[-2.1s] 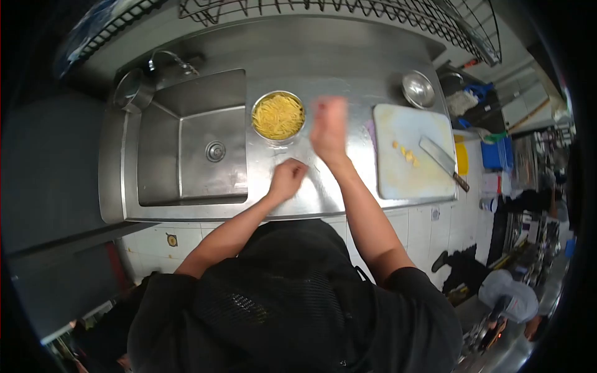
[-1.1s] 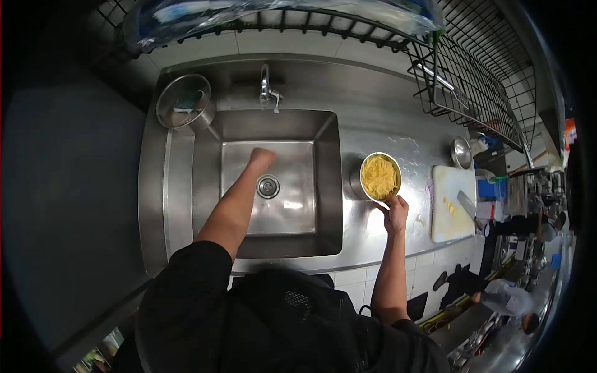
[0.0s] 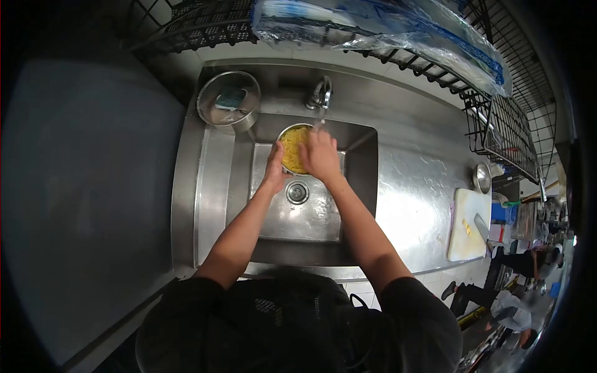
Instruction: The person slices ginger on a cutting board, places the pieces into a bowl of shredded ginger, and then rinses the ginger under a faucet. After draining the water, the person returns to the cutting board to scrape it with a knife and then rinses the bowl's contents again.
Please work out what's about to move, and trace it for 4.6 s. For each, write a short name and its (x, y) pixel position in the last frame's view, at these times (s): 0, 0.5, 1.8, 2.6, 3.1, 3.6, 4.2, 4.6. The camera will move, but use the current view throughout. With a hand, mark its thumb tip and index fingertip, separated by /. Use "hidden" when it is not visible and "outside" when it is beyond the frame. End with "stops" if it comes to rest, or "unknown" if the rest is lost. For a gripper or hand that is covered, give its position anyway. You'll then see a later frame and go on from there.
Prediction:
steel bowl of shredded ginger: (299, 148) (315, 146) (313, 146) (312, 149) (310, 144) (309, 148) (312, 148) (325, 159)
left hand: (276, 138)/(287, 139) (294, 133)/(298, 131) (294, 132)/(300, 134) (291, 138)/(296, 136) (286, 136)/(293, 135) (292, 142)/(294, 138) (290, 138)/(299, 137) (304, 146)/(311, 143)
right hand: (301, 143)/(310, 128) (296, 140)/(306, 131) (307, 149)/(302, 139) (343, 137)/(338, 133) (326, 149)/(332, 156) (330, 150)/(335, 158) (306, 143)/(315, 126) (309, 153)/(320, 135)

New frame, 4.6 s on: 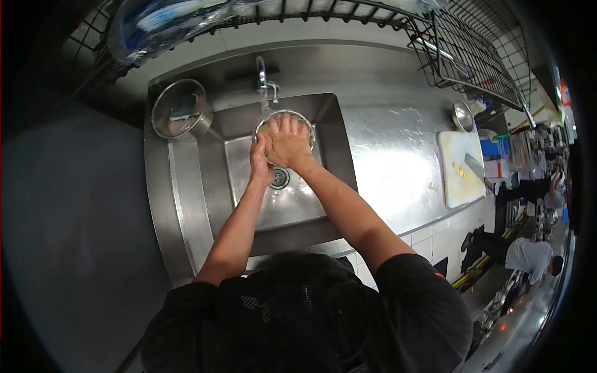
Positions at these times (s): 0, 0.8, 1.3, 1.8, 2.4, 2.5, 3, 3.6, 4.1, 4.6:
steel bowl of shredded ginger: (285, 137) (313, 148) (354, 129) (390, 131) (398, 127) (395, 127) (315, 121) (262, 128) (270, 129) (261, 132)
left hand: (259, 131)/(267, 126) (321, 150)/(303, 128) (390, 150)/(390, 117) (412, 153)/(426, 123) (425, 155)/(445, 127) (424, 155)/(444, 126) (360, 132)/(330, 97) (235, 128)/(247, 123) (253, 129)/(251, 122) (242, 129)/(246, 124)
right hand: (266, 136)/(274, 116) (300, 147)/(314, 126) (316, 152)/(331, 120) (347, 162)/(352, 114) (342, 162)/(352, 116) (338, 160)/(350, 115) (301, 127)/(317, 96) (245, 131)/(247, 116) (273, 140)/(267, 132) (246, 108)/(248, 107)

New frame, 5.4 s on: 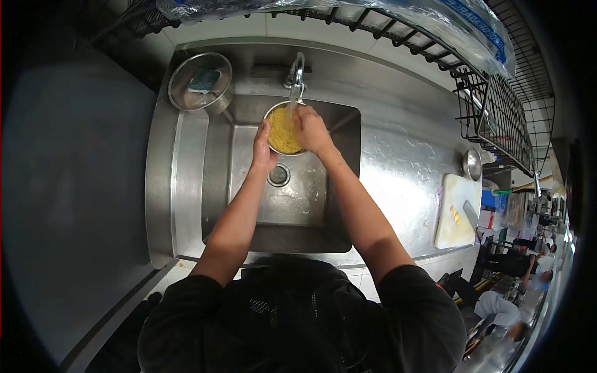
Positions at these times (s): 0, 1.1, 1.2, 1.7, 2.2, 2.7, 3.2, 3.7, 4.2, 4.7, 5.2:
steel bowl of shredded ginger: (288, 128) (290, 128) (292, 129) (310, 164) (317, 187) (333, 163) (393, 174) (416, 187) (393, 170) (340, 141) (280, 136)
left hand: (262, 118)/(274, 113) (261, 118)/(274, 115) (263, 119)/(275, 115) (279, 155)/(289, 149) (302, 175)/(292, 159) (368, 184)/(353, 154) (406, 194)/(417, 169) (419, 198)/(436, 177) (415, 199)/(434, 177) (369, 182)/(398, 157) (264, 114)/(260, 106)
right hand: (297, 116)/(294, 105) (285, 121)/(287, 104) (279, 125)/(288, 104) (289, 161)/(303, 137) (301, 178)/(311, 160) (322, 158)/(333, 144) (363, 194)/(359, 156) (395, 204)/(387, 181) (342, 177)/(342, 146) (307, 147)/(309, 133) (266, 118)/(280, 107)

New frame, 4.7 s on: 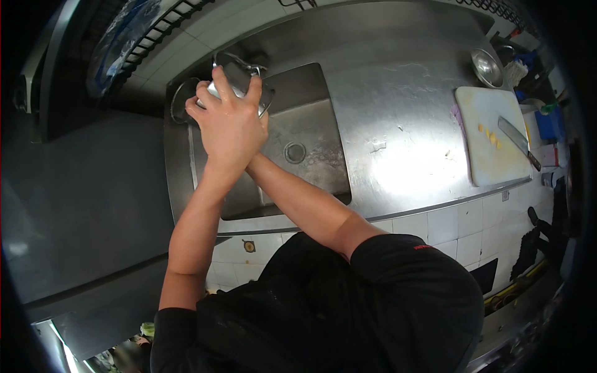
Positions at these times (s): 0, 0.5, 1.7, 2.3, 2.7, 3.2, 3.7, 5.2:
steel bowl of shredded ginger: (235, 91) (244, 113) (254, 111) (255, 111) (254, 106) (249, 102) (256, 117) (283, 76)
left hand: (254, 108)/(256, 74) (222, 103)/(224, 99) (236, 111)/(242, 106) (234, 109)/(243, 104) (231, 105)/(239, 101) (226, 103)/(235, 98) (227, 114)/(232, 108) (328, 95)/(322, 71)
right hand: (231, 109)/(242, 100) (223, 105)/(237, 92) (254, 113)/(250, 101) (255, 95)/(247, 90) (249, 95)/(249, 90) (233, 100)/(239, 87) (232, 115)/(247, 98) (270, 96)/(281, 94)

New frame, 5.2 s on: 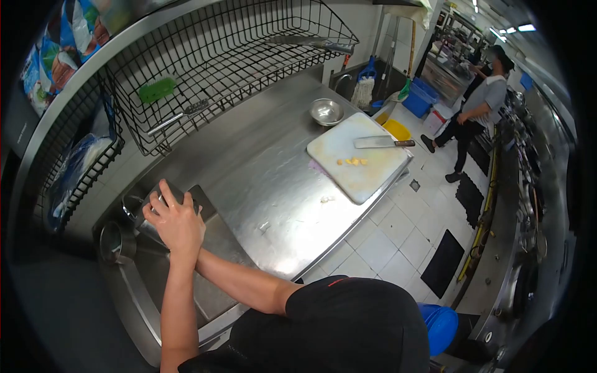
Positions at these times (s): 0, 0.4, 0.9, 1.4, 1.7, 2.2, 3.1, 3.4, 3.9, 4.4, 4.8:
steel bowl of shredded ginger: (170, 205) (170, 205) (172, 227) (178, 243) (164, 236) (163, 235) (163, 237) (164, 238) (163, 239) (165, 228) (186, 239)
left hand: (196, 208)/(186, 194) (194, 209)/(183, 195) (187, 223)/(170, 207) (159, 245)/(166, 243) (148, 241)/(154, 238) (153, 238)/(154, 235) (154, 243)/(150, 236) (154, 243)/(151, 238) (155, 244)/(153, 241) (152, 236)/(157, 231) (167, 244)/(173, 239)
right hand: (169, 224)/(178, 220) (173, 220)/(182, 217) (177, 225)/(189, 222) (159, 246)/(165, 233) (152, 238)/(156, 227) (154, 232)/(151, 227) (164, 240)/(156, 236) (164, 241)/(163, 240) (163, 235)/(158, 236) (150, 233)/(151, 220) (171, 243)/(172, 226)

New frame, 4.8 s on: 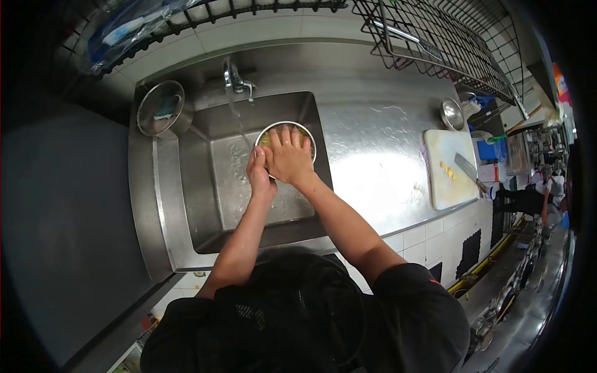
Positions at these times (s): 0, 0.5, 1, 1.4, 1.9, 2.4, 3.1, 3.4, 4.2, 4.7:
steel bowl of shredded ginger: (285, 150) (274, 161) (261, 131) (327, 127) (371, 132) (367, 131) (362, 128) (355, 127) (243, 140) (243, 132)
left hand: (256, 144)/(263, 140) (248, 153)/(245, 143) (293, 136)/(278, 120) (342, 139)/(341, 121) (375, 144)/(389, 128) (372, 142)/(388, 126) (368, 141)/(387, 122) (363, 139)/(381, 118) (217, 133)/(226, 131) (221, 122)/(228, 120)
right hand: (266, 147)/(274, 126) (252, 156)/(261, 135) (254, 131)/(270, 113) unknown

